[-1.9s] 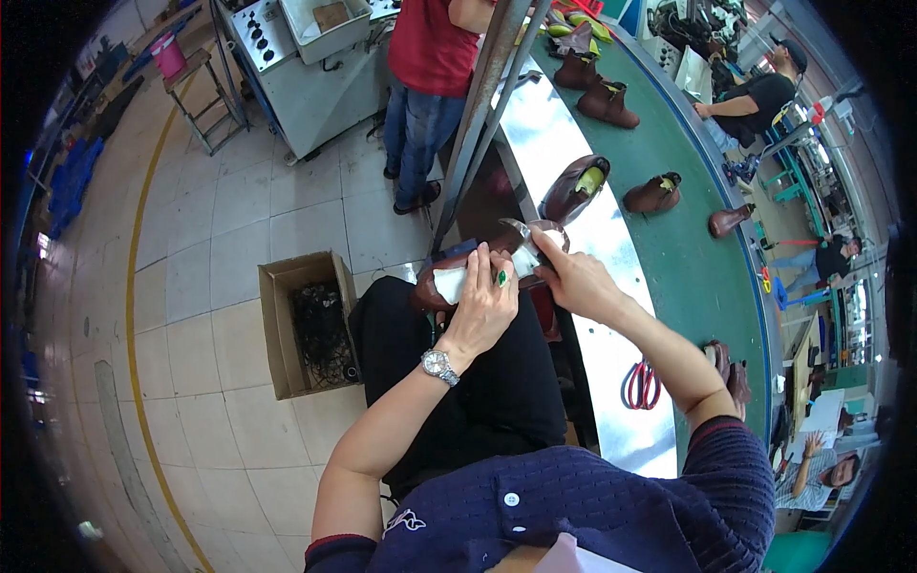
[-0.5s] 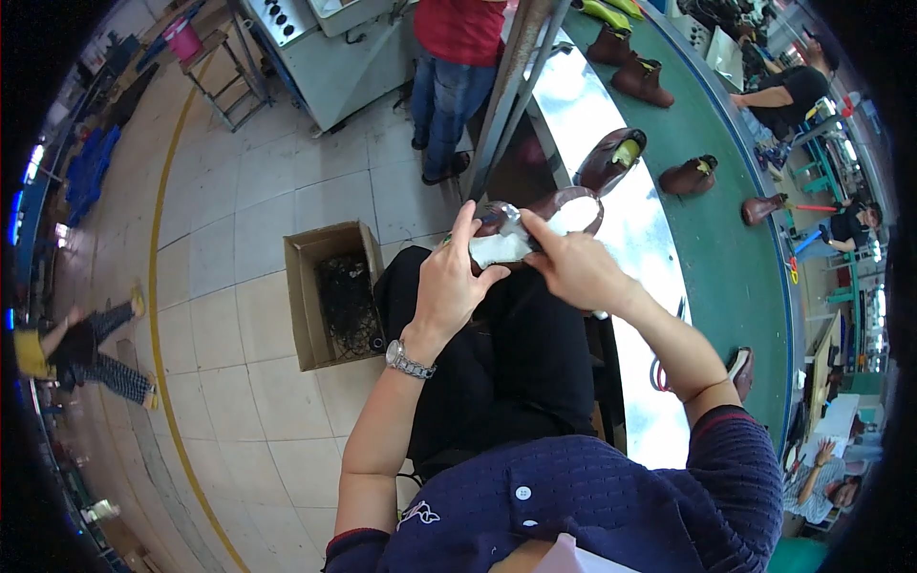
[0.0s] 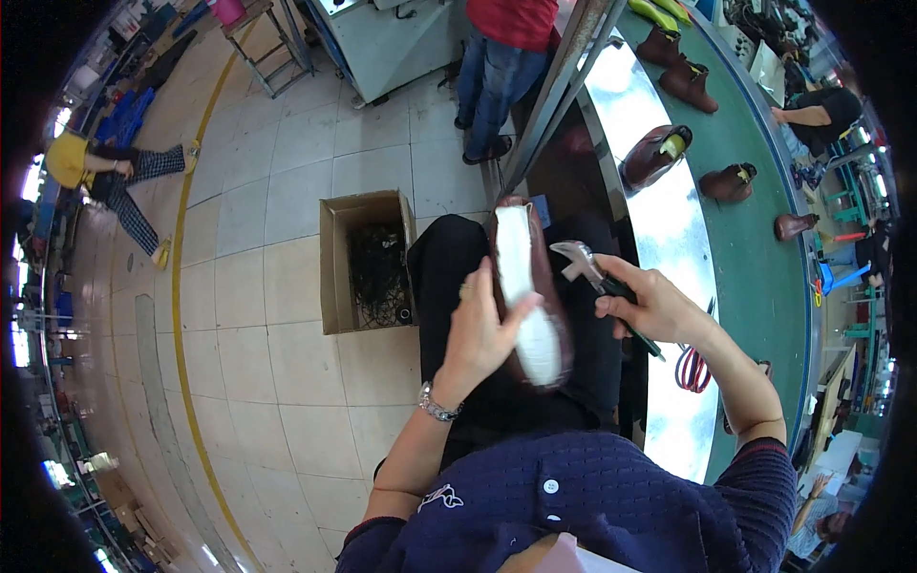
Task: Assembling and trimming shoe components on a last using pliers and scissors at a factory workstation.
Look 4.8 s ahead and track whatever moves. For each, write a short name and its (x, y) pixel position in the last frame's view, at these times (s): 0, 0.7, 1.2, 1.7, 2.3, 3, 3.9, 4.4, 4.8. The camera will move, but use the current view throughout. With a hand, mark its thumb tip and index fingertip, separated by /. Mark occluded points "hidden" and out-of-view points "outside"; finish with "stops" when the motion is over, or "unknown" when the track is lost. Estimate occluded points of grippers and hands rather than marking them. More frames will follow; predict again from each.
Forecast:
brown leather boot on last: (527, 294) (525, 293) (520, 297) (513, 298) (516, 299) (512, 296) (516, 298) (520, 297) (524, 315)
green-handled lasting pliers: (602, 284) (543, 306) (537, 270) (517, 246) (510, 285) (509, 331) (544, 264) (657, 306) (605, 344)
left hand: (536, 302)/(487, 257) (508, 312)/(495, 272) (511, 270)/(508, 248) (514, 280)/(504, 250) (495, 307)/(501, 282) (508, 342)/(497, 308) (494, 296)/(505, 269) (541, 306)/(515, 258) (531, 383)/(497, 269)
right hand: (602, 305)/(590, 265) (562, 329)/(531, 286) (566, 296)/(522, 254) (541, 273)/(498, 229) (539, 305)/(494, 262) (545, 337)/(492, 305) (541, 292)/(513, 247) (637, 311)/(627, 303) (587, 345)/(570, 367)

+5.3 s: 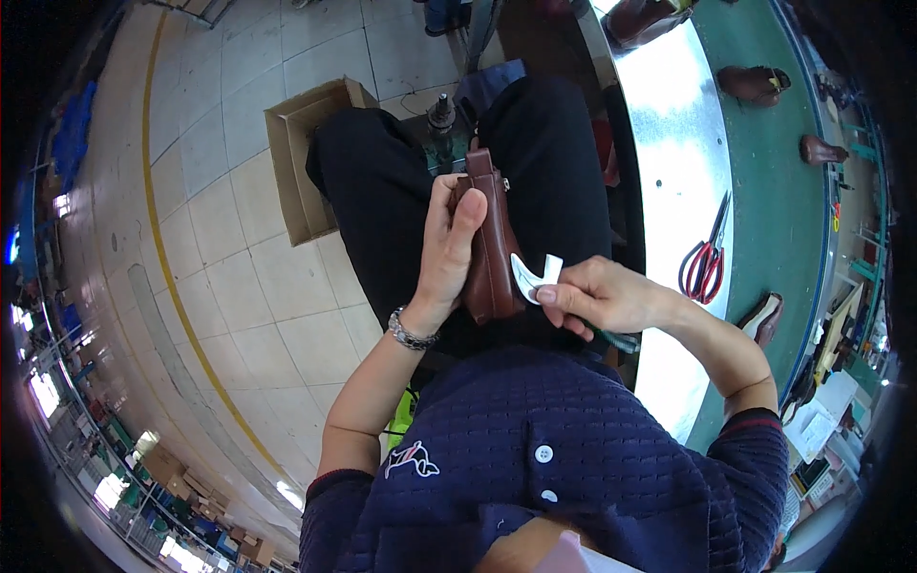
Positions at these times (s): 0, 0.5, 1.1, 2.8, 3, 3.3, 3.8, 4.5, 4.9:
brown leather boot on last: (490, 241) (480, 259) (499, 263) (783, 248) stops
brown leather boot on last: (752, 85) (752, 85) (752, 85) (778, 121) (815, 191) (666, 263) (537, 271) (495, 205) (504, 213)
green-handled lasting pliers: (563, 297) (549, 316) (691, 222) (695, 239) stops
left hand: (474, 193)/(483, 188) (401, 185)/(462, 168) (505, 129)/(577, 225) unknown
right hand: (541, 284)/(560, 323) (533, 329)/(571, 325) (668, 245)/(689, 203) (796, 117)/(793, 123) (853, 188)/(846, 177) (710, 358)/(733, 323) (564, 298)/(568, 256) (478, 135)/(465, 136) (525, 223)/(500, 116)

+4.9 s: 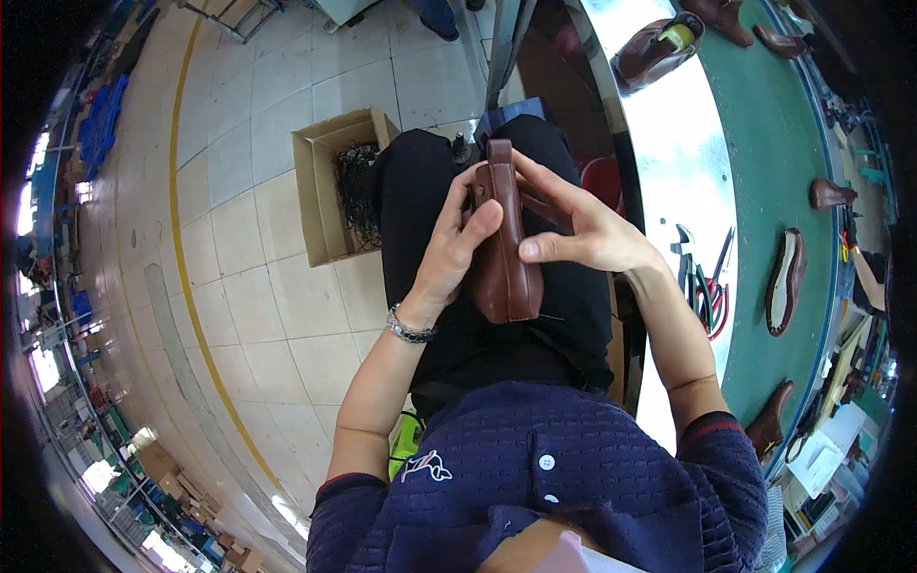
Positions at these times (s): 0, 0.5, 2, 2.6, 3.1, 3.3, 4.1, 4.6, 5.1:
brown leather boot on last: (504, 241) (491, 242) (480, 190) (481, 204) (485, 203) (483, 204) (480, 199) (483, 206) (477, 201)
green-handled lasting pliers: (691, 272) (691, 272) (693, 255) (534, 152) (523, 145) (524, 147) (497, 108) (496, 122) (671, 198)
left hand: (496, 209)/(492, 164) (476, 208)/(464, 160) (469, 183)/(429, 137) (453, 113)/(460, 91) (459, 112)/(469, 96) (458, 115)/(465, 95) (455, 114)/(458, 98) (461, 129)/(455, 97) (460, 171)/(425, 128)
right hand: (522, 250)/(505, 151) (480, 292)/(489, 158) (693, 268)/(707, 250) (539, 181)/(526, 135) (514, 158)/(507, 121) (519, 172)/(511, 116) (529, 142)/(486, 72) (520, 147)/(476, 83) (658, 221)/(688, 192)

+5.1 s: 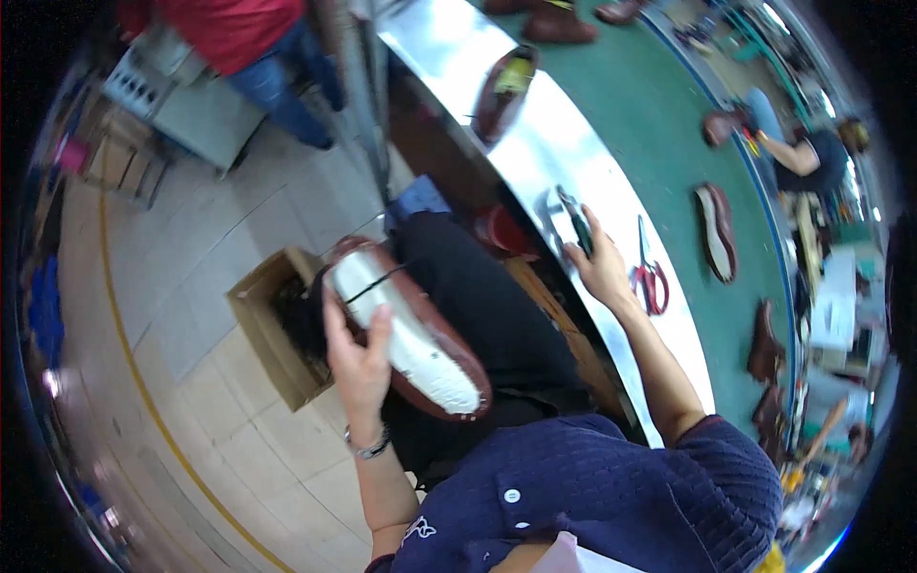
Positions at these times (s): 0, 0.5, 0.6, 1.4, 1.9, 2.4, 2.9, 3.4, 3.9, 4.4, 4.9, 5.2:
brown leather boot on last: (405, 329) (409, 330) (407, 331) (418, 322) (419, 327) (416, 329) (412, 327) (411, 326) (406, 328) (405, 333) (404, 334) (421, 315)
green-handled lasting pliers: (573, 221) (591, 234) (591, 234) (591, 234) (591, 234) (591, 234) (587, 225) (592, 218) (485, 282) (423, 348) (439, 350) (466, 349)
red-handled scissors: (649, 272) (644, 279) (641, 278) (451, 342) (622, 266) (643, 269) stops
left hand: (382, 306)/(339, 276) (355, 318)/(359, 343) (348, 324)/(361, 333) (408, 335)/(375, 318) (386, 280)/(377, 274) (387, 277)/(378, 277) (390, 284)/(383, 284) (379, 294)/(375, 287) (191, 353)/(171, 343) (474, 384)/(385, 328) (457, 375)/(380, 321) (478, 360)/(415, 326)
right hand: (570, 249)/(585, 208) (642, 302)/(657, 293) (635, 298)/(641, 292) (458, 345)/(500, 379) (619, 285)/(634, 268) (607, 254)/(618, 230) (580, 243)/(602, 216) (592, 226)/(598, 211) (531, 287)/(468, 260) (484, 331)/(410, 334) (475, 343)/(417, 356) (507, 336)/(438, 338)

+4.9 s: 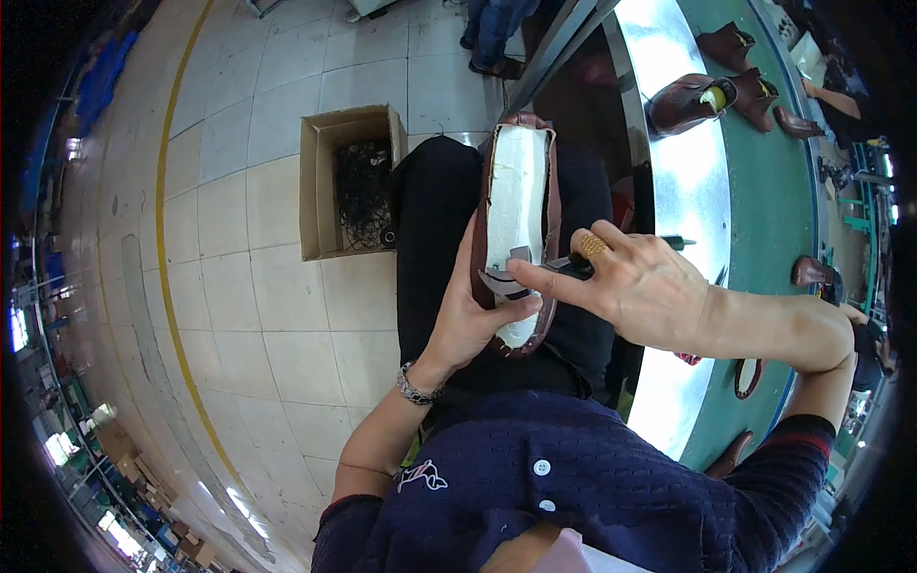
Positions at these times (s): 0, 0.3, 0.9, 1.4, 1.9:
brown leather boot on last: (516, 236) (536, 229) (599, 156) (583, 153) (581, 158)
green-handled lasting pliers: (556, 269) (581, 285) (693, 215) (671, 190) (683, 159)
left hand: (540, 306)/(489, 211) (560, 303)/(515, 237) (618, 125)/(601, 121) (597, 201)/(606, 128) (589, 192)/(602, 136)
right hand: (588, 285)/(527, 263) (615, 296)/(557, 259) (683, 227)/(676, 180) (653, 193)/(641, 146) (681, 191)/(671, 134)

